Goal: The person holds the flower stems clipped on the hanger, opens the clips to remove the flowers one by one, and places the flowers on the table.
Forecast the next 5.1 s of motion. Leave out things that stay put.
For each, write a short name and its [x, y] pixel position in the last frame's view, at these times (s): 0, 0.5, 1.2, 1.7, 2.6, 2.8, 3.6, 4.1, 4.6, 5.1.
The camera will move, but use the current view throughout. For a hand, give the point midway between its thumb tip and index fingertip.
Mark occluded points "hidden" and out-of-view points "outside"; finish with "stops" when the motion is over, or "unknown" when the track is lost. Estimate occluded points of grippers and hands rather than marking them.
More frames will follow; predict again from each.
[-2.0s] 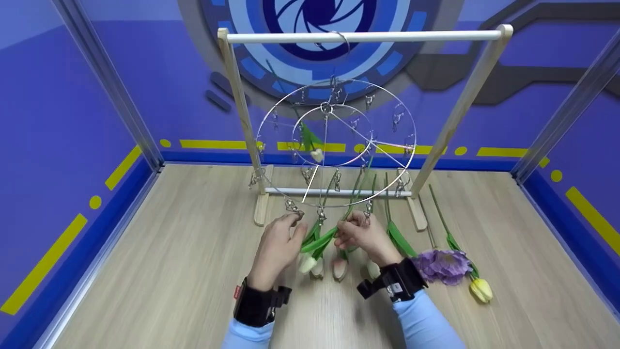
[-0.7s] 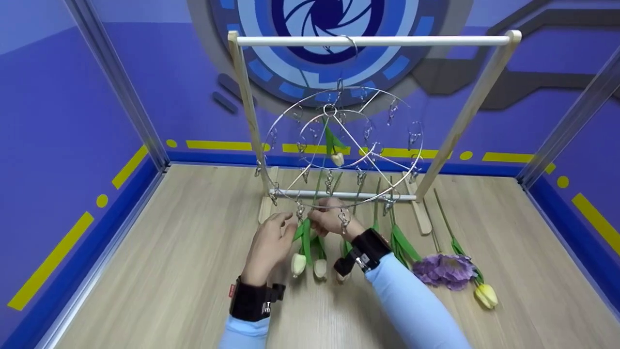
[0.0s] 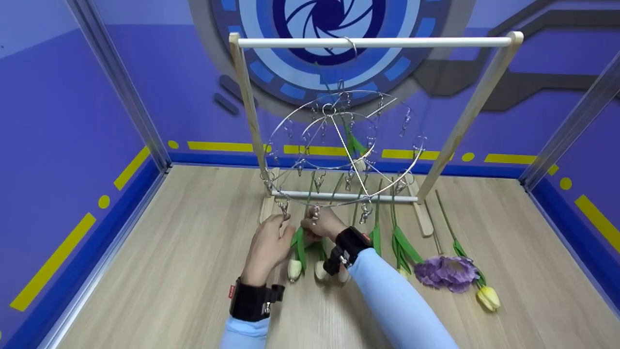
white tulip with green leaves: [302, 228] [300, 229] [314, 223] stops
white tulip with green leaves: [349, 131] [349, 131] [349, 131] [349, 131] [349, 131] [349, 131] [349, 131] [349, 131] [349, 131] [422, 174]
left hand: [295, 223] [295, 223] [296, 223] [297, 223] [305, 223] [308, 223] [328, 226] [354, 235] [380, 228] [395, 202]
right hand: [308, 229] [305, 231] [309, 226] [319, 220] [366, 228] [379, 227] [408, 217] [411, 209] [411, 204] [407, 200]

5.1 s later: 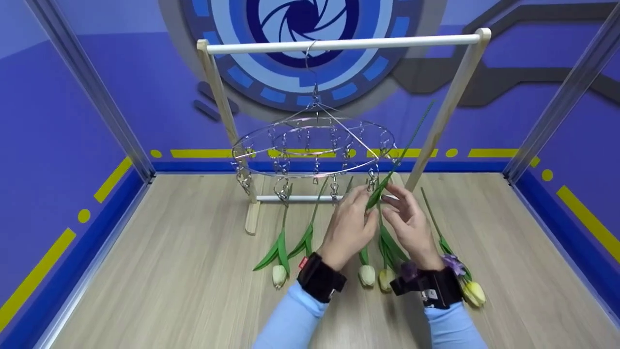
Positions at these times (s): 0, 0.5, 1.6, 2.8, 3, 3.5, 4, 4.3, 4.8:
white tulip with green leaves: [389, 175] [388, 180] [375, 207] [341, 218] [335, 219] [331, 218] [322, 219] [319, 221] [318, 224]
left hand: [377, 203] [379, 202] [371, 225] [347, 232] [342, 231] [339, 231] [334, 231] [332, 233] [329, 236]
right hand: [390, 199] [389, 202] [372, 220] [358, 205] [351, 202] [347, 202] [336, 203] [332, 205] [333, 207]

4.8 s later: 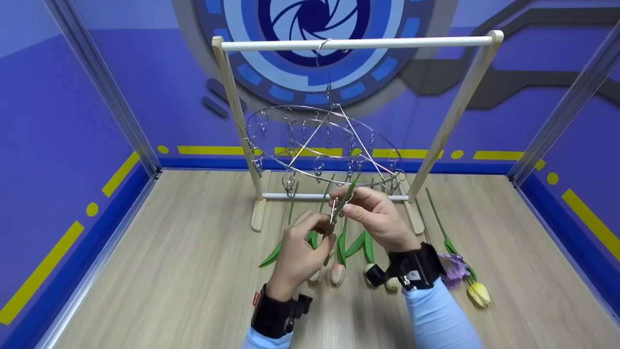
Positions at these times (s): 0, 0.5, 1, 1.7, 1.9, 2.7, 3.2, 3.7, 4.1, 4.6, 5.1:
round metal clip hanger: [324, 144] [329, 144] [331, 143] [328, 140] [329, 140] [332, 138] [333, 137] [334, 135] [324, 136] [322, 139] [328, 147]
right hand: [342, 205] [349, 203] [351, 201] [352, 200] [352, 199] [355, 199] [356, 198] [360, 196] [363, 195] [375, 189] [379, 188]

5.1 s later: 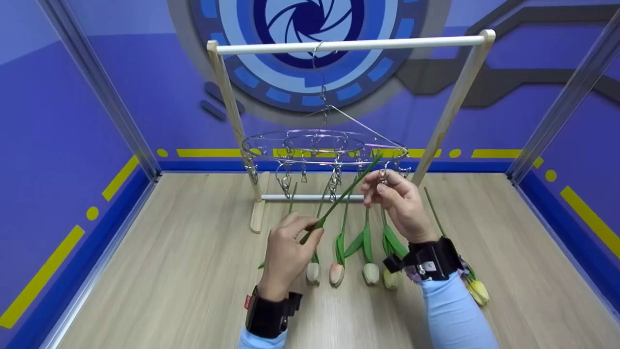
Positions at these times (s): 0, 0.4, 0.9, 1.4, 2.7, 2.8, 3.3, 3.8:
white tulip with green leaves: [324, 218] [320, 219] [315, 220] [304, 225] [293, 230] [292, 229] [280, 228] [274, 227]
left hand: [325, 230] [323, 229] [317, 230] [304, 233] [290, 237] [288, 237] [276, 237] [270, 237]
right hand: [375, 188] [377, 191] [383, 195] [382, 198] [370, 219] [367, 220] [353, 227] [347, 232]

